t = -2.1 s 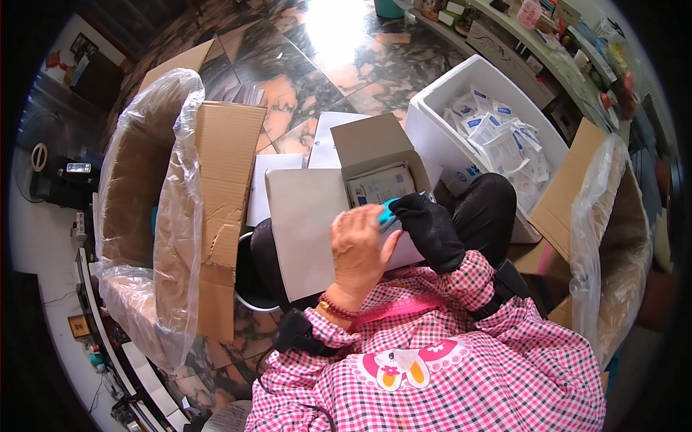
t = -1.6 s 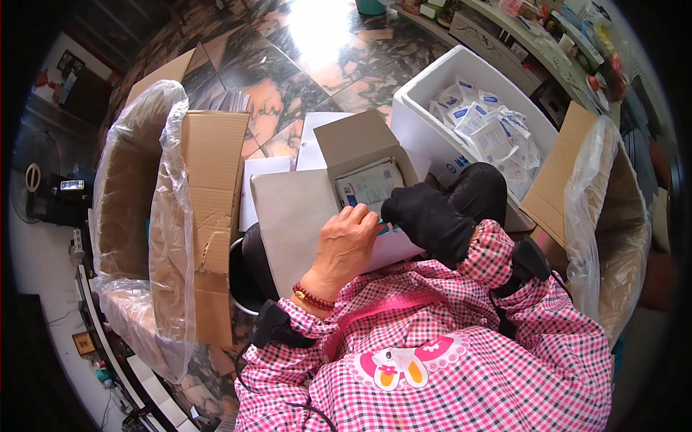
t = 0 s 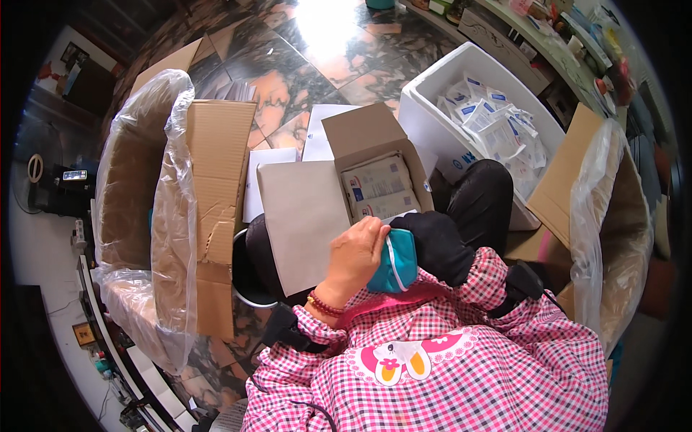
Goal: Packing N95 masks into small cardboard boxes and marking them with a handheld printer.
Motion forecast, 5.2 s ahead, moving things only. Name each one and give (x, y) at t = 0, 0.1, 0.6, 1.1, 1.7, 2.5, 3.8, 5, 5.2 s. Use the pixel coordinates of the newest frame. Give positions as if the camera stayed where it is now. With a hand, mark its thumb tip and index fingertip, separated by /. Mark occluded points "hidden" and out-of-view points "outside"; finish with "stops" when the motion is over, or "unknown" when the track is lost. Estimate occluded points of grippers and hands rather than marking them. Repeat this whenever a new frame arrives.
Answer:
bunch of teal N95 masks: (394, 262) (398, 259) (306, 205) (386, 210) (383, 213) (350, 172) (340, 180) (364, 173) (370, 177)
white elastic mask straps: (394, 261) (397, 260) (405, 258) (393, 243) (378, 223) (370, 218) (389, 223) (382, 218) (398, 186)
left hand: (387, 227)/(378, 233) (389, 220)/(380, 228) (286, 184)/(301, 195) (384, 187)/(369, 207) (373, 183)/(359, 202) (311, 154)/(324, 174) (323, 168)/(341, 175) (348, 169)/(355, 197) (356, 172)/(363, 198)
right hand: (398, 242)/(394, 229) (398, 237)/(393, 227) (396, 322)/(395, 325) (381, 210)/(388, 196) (383, 250)/(388, 246) (387, 214)/(384, 211) (394, 224)/(385, 210) (371, 226)/(374, 209) (386, 196)/(376, 202)

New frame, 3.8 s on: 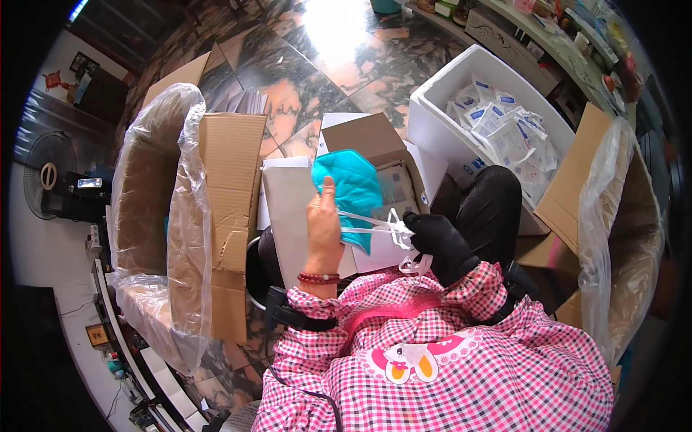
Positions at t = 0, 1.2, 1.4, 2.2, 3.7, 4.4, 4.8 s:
bunch of teal N95 masks: (349, 190) (372, 183) (378, 187) (309, 207) hidden hidden hidden
white elastic mask straps: (398, 231) (388, 228) (405, 196) (477, 204) hidden hidden hidden
left hand: (332, 179)/(350, 185) (357, 179)/(364, 207) (364, 182)/(372, 208) (285, 193)/(304, 194) (375, 173)/(380, 175) (401, 261)/(398, 267) (380, 252)/(378, 244)
right hand: (402, 233)/(394, 218) (378, 236)/(380, 220) (393, 206)/(384, 212) (495, 159)/(485, 164) unknown

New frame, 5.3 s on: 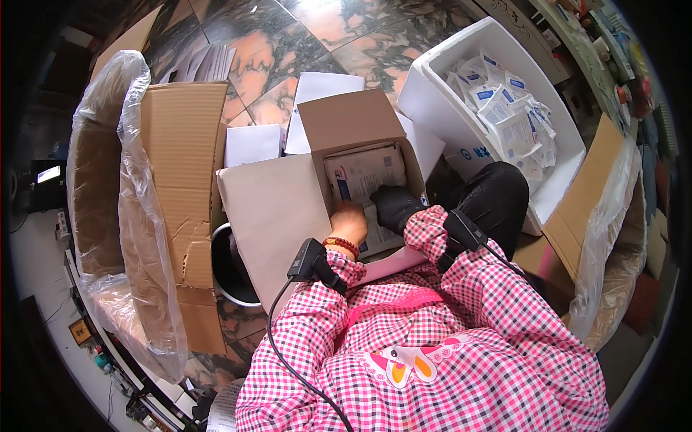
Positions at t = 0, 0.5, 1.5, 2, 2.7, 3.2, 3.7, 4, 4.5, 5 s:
bunch of white plastic mask packets: (376, 229) (374, 229) (380, 219) (382, 225) (385, 212) (378, 229) (379, 243) (380, 249) (393, 247) (396, 254)
left hand: (357, 220)/(355, 212) (362, 225)/(359, 210) (375, 225)/(369, 225) (347, 201)/(344, 207) (355, 203)/(357, 195) (362, 213)/(364, 208) (369, 213)/(372, 208) (374, 211)/(369, 211) (372, 196)/(366, 203) (356, 184)/(346, 182)
right hand: (380, 211)/(376, 200) (375, 221)/(373, 204) (375, 233)/(376, 223) (379, 262)/(385, 257) (391, 230)/(384, 218) (388, 215)/(381, 200) (381, 224)/(379, 204) (378, 220)/(379, 211) (381, 239)/(384, 236) (409, 258)/(417, 252)

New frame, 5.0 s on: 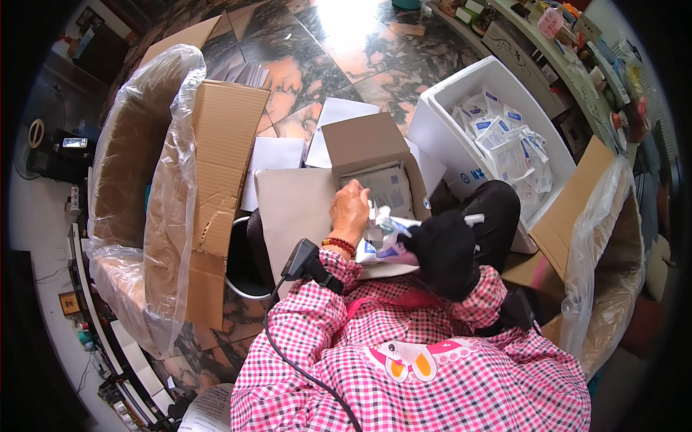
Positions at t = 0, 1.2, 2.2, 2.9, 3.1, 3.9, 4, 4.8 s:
bunch of white plastic mask packets: (396, 238) (404, 232) (399, 200) (417, 185) (414, 186) (416, 203) (415, 198) (420, 206)
left hand: (367, 193)/(359, 191) (397, 236)/(399, 201) (372, 205)/(382, 193) (377, 205)/(379, 199) (376, 204)/(379, 197) (360, 193)/(335, 173) (370, 197)/(353, 175) (395, 205)/(409, 198)
right hand: (407, 243)/(414, 237) (420, 204)/(424, 196) (441, 190)/(461, 152) (464, 179)/(467, 178) (464, 179)/(468, 192) (463, 205)/(465, 196) (463, 205)/(465, 198) (476, 203)/(475, 193)

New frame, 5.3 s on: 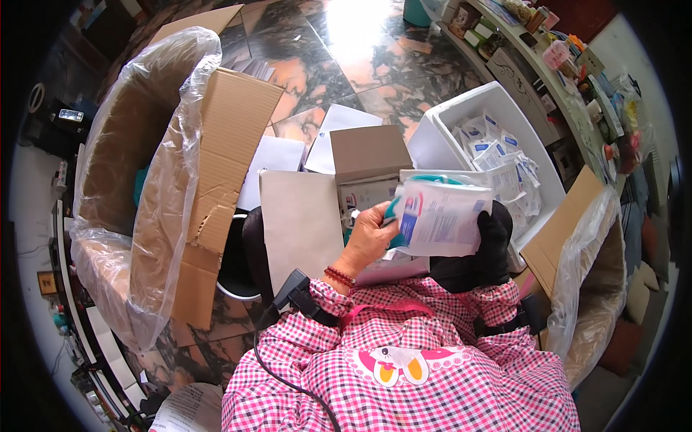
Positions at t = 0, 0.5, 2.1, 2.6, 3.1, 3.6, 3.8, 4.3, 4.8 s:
bunch of white plastic mask packets: (441, 215) (464, 219) (491, 198) (505, 172) stops
teal N95 mask: (435, 184) (462, 190) (399, 204) (384, 206) (433, 204) (427, 222) (431, 197) (415, 190) (417, 198)
teal N95 mask: hidden hidden (382, 243) (382, 243) (373, 220) (381, 232) (378, 243) (401, 213) (424, 209)
left hand: (406, 222)/(413, 210) (382, 209)/(387, 191) (384, 209)/(372, 197) (369, 221)/(370, 214) (363, 238)/(363, 223) (368, 244)/(362, 233) (360, 253)/(358, 244) (380, 217)/(381, 210) (379, 197)/(374, 197)
right hand: (486, 212)/(476, 200) (510, 216)/(494, 201) (512, 213)/(513, 197) (460, 220)/(456, 207) (451, 204)/(448, 194) (442, 231)/(435, 222) (450, 207)/(447, 192) (430, 185)/(425, 176) (428, 196)/(424, 188)

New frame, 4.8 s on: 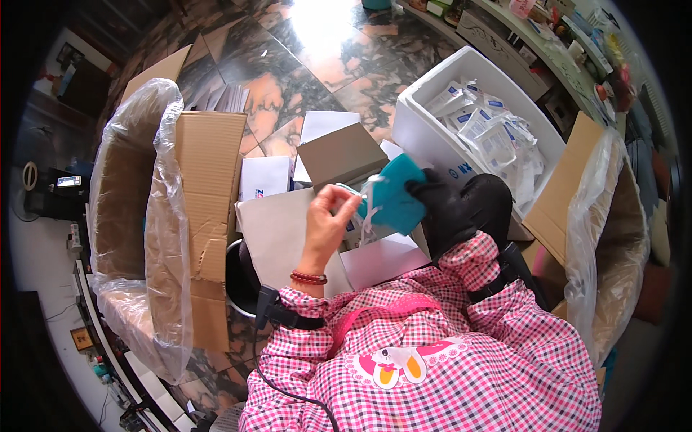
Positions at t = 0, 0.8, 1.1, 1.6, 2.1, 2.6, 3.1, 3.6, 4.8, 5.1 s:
teal N95 mask: (398, 189) (368, 194) (382, 217) (389, 213) (368, 230) (375, 223) (363, 235) (382, 253) (385, 264) (408, 216)
teal N95 mask: (391, 204) (355, 242) (357, 232) (383, 237) (361, 243) (367, 238) (356, 245) (380, 276) (382, 288) (406, 237)
left hand: (356, 198)/(352, 200) (321, 201)/(315, 219) (320, 202)/(324, 212) (356, 225)/(331, 211) (352, 222)/(348, 211) (370, 239)/(359, 212) (333, 218)/(337, 210) (372, 250)/(370, 248) (370, 237)/(370, 251) (375, 232)/(377, 233)
right hand: (408, 185)/(403, 177) (373, 208)/(366, 203) (393, 211)/(385, 204) (390, 227)/(388, 210) (393, 230)/(392, 216) (405, 223)/(399, 204) (394, 238)/(391, 219) (380, 261)/(391, 242) (388, 277)/(386, 263) (412, 222)/(406, 207)

